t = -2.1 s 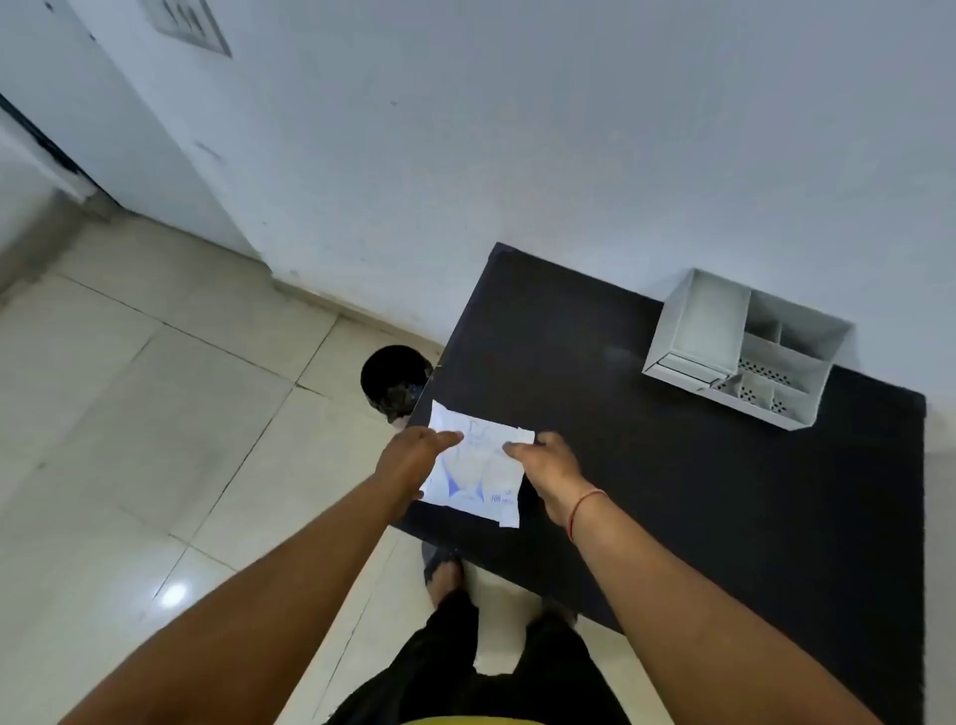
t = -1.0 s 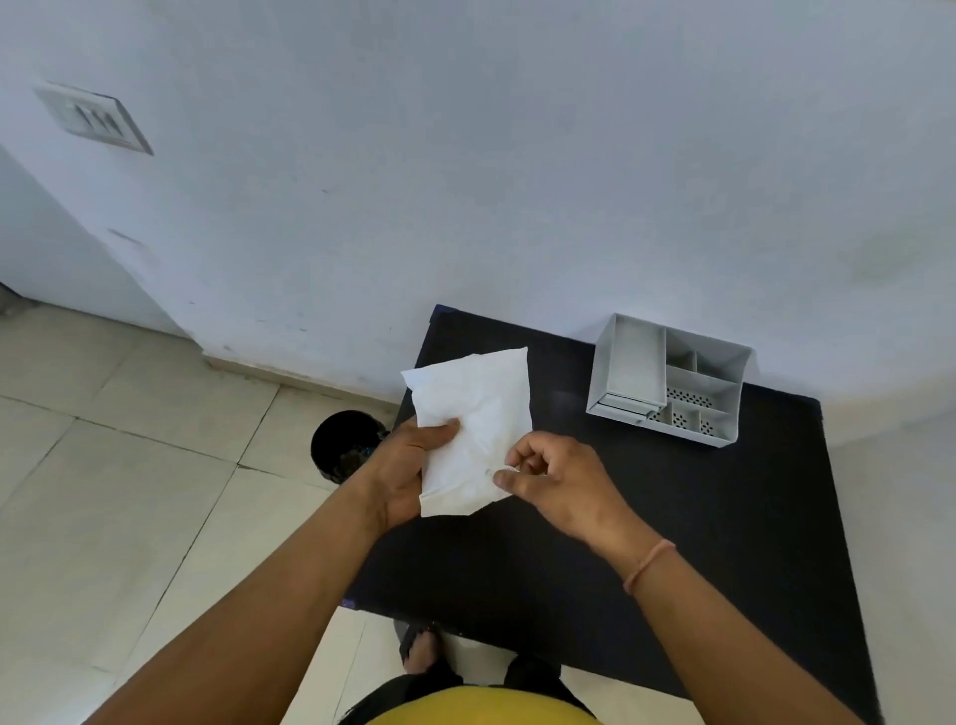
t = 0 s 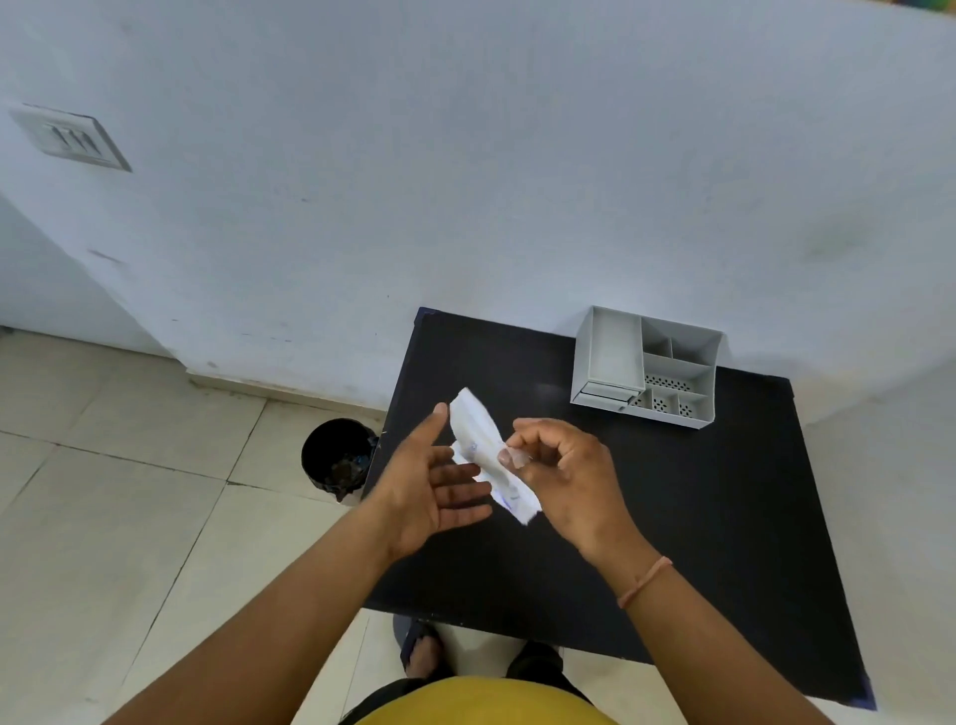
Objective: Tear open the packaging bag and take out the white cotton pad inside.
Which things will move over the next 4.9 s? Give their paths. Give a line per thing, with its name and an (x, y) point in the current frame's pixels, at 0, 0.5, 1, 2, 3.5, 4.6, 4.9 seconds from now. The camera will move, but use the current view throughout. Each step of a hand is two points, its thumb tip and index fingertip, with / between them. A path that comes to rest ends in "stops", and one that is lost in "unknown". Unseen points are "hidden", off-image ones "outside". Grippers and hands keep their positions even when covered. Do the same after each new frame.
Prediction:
white packaging bag with blue print: (490, 456) (505, 488) (495, 481) (491, 476) (504, 506) (450, 522) (450, 522)
white cotton pad: hidden hidden hidden hidden (631, 506) (623, 460) (604, 478)
left hand: (462, 420)/(477, 452) (500, 465)/(513, 460) (472, 452)/(485, 446) (470, 448)/(470, 438) (465, 477)/(462, 476) (549, 485)/(566, 485) (570, 442)/(597, 460)
right hand: (507, 455)/(508, 452) (512, 488)/(513, 455) (546, 476)/(542, 443) (546, 502)/(539, 464) (625, 496)/(617, 475) (646, 503)/(627, 484) (616, 503)/(602, 487)

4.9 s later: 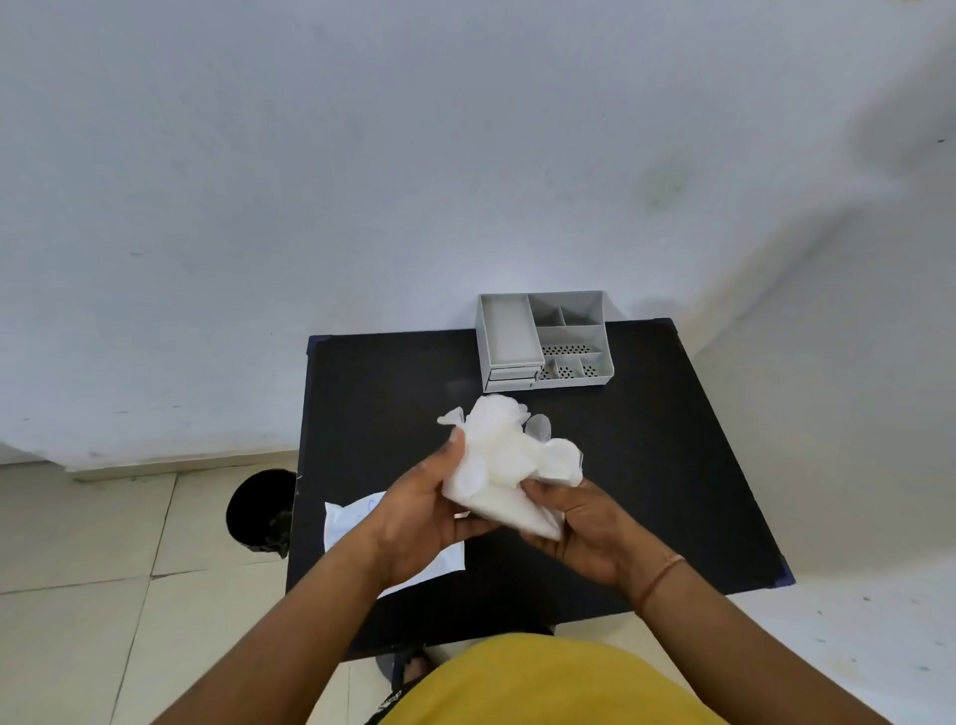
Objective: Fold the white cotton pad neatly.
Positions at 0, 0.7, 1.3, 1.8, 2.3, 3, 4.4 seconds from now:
white cotton pad: (508, 465) (508, 476) (560, 445) (602, 446) (621, 459) (611, 441) (594, 448)
left hand: (464, 441)/(496, 450) (462, 454)/(493, 464) (543, 464)/(507, 372) (584, 459)/(593, 432) (593, 467)/(606, 432) (592, 453)/(602, 403) (586, 424)/(584, 414)
right hand: (523, 486)/(513, 471) (536, 461)/(530, 430) (605, 447)/(595, 383) (643, 419)/(622, 415) (650, 444)/(628, 400) (636, 422)/(617, 398) (609, 460)/(591, 416)

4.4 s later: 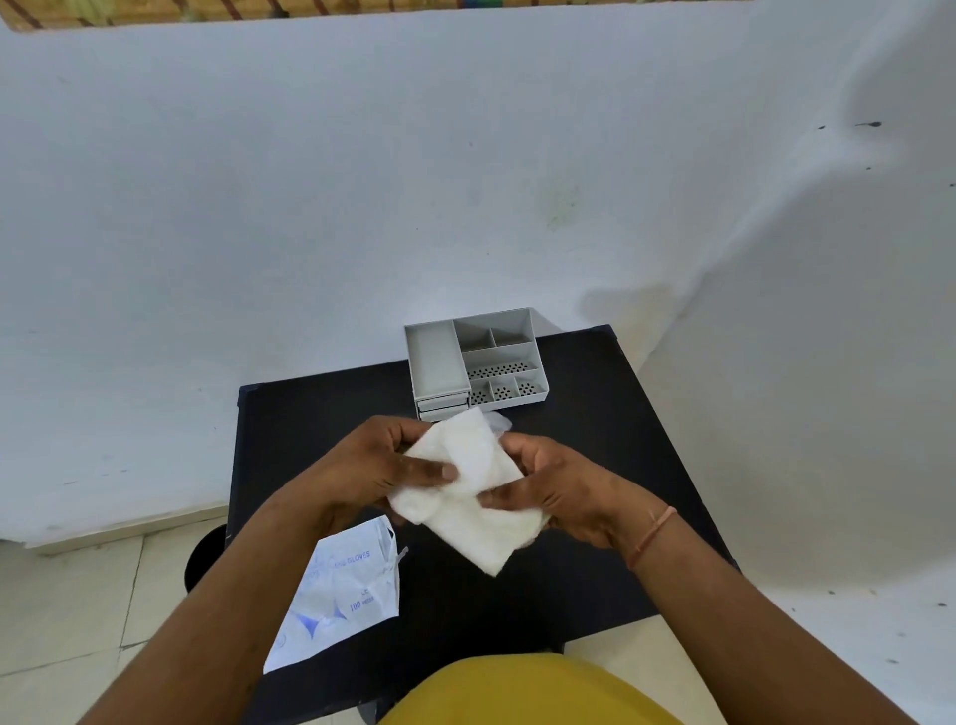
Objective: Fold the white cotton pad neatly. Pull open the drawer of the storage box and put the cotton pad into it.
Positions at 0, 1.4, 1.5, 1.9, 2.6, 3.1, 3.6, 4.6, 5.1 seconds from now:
white cotton pad: (468, 489) (517, 448) (515, 437) (500, 412) (504, 415) (500, 415) (470, 429) (446, 426) (446, 424)
left hand: (456, 465)/(460, 452) (492, 418)/(491, 431) (454, 402)/(464, 420) (429, 411)/(430, 409) (435, 449)/(414, 449) (428, 444)/(412, 444) (419, 430)/(423, 436) (426, 432)/(417, 413) (438, 447)/(435, 425)
right hand: (480, 500)/(465, 454) (518, 437)/(511, 429) (517, 427)/(510, 419) (503, 405)/(496, 399) (507, 407)/(502, 405) (500, 407)/(496, 406) (470, 420)/(468, 420) (458, 424)/(472, 418) (450, 441)/(448, 420)

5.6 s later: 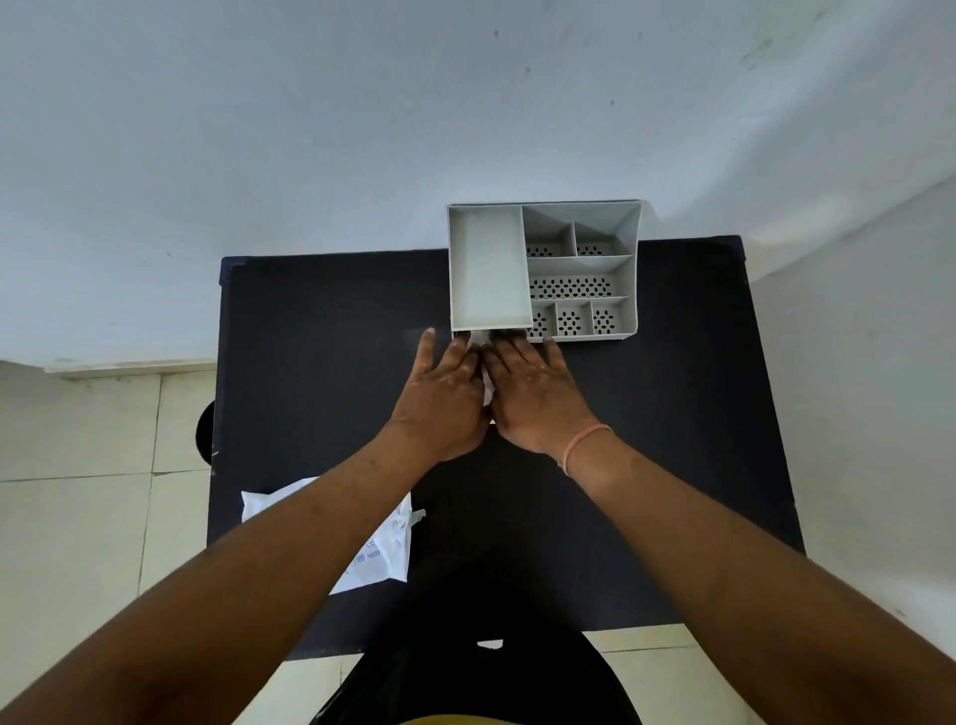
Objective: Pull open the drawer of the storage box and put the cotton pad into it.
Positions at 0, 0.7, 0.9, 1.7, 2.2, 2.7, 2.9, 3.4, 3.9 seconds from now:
white cotton pad: (487, 377) (495, 370) (494, 369) (489, 365) (491, 365) (484, 364) (486, 363) (494, 338) (494, 338)
small gray storage box drawer: (488, 383) (488, 383) (488, 383) (491, 375) (493, 373) (489, 374) (488, 374) (494, 349) (494, 336)
left hand: (491, 406)/(481, 355) (506, 406)/(478, 342) (493, 426)/(488, 363) (490, 418)/(483, 409) (493, 412)/(486, 409) (491, 413)/(485, 408) (486, 413)/(486, 401) (474, 376)/(460, 368) (460, 350)/(456, 343)
right hand: (492, 400)/(486, 346) (498, 381)/(511, 335) (520, 391)/(511, 364) (508, 413)/(507, 345) (516, 406)/(506, 370) (491, 379)/(496, 359) (507, 378)/(505, 351) (511, 373)/(523, 357) (523, 346)/(529, 335)

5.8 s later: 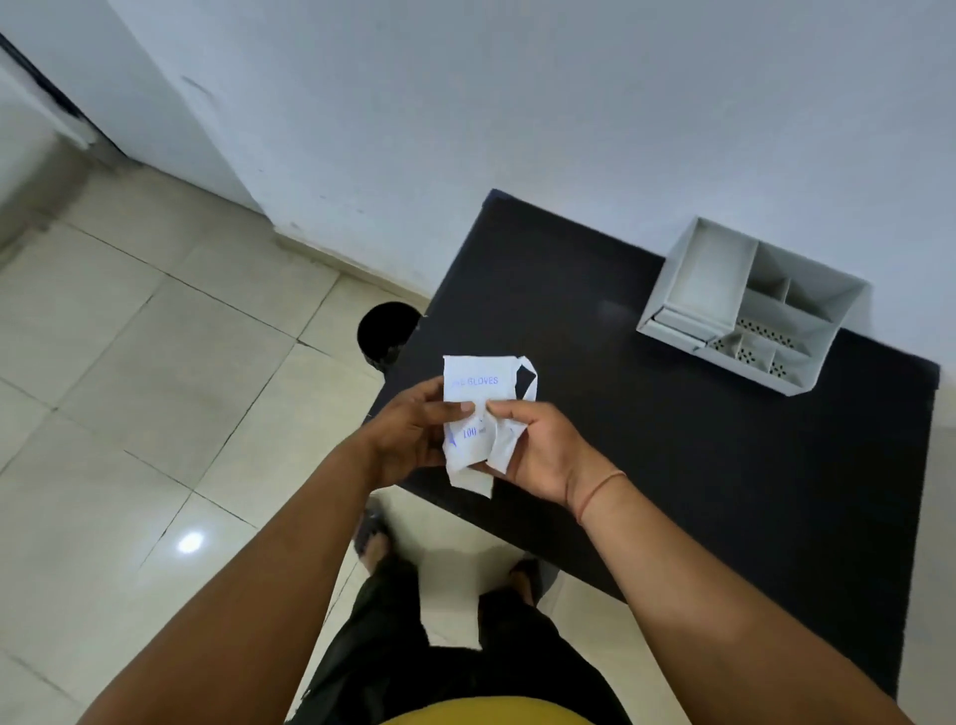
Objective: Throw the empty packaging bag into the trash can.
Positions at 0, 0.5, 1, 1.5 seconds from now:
white packaging bag with blue print: (485, 417) (275, 297) (264, 244) (335, 243)
left hand: (473, 414)/(478, 388) (244, 327)/(269, 296) (227, 265)/(254, 252) (287, 250)/(295, 253)
right hand: (486, 412)/(461, 400) (323, 348)/(324, 328) (281, 255)/(282, 242) (346, 252)/(345, 257)

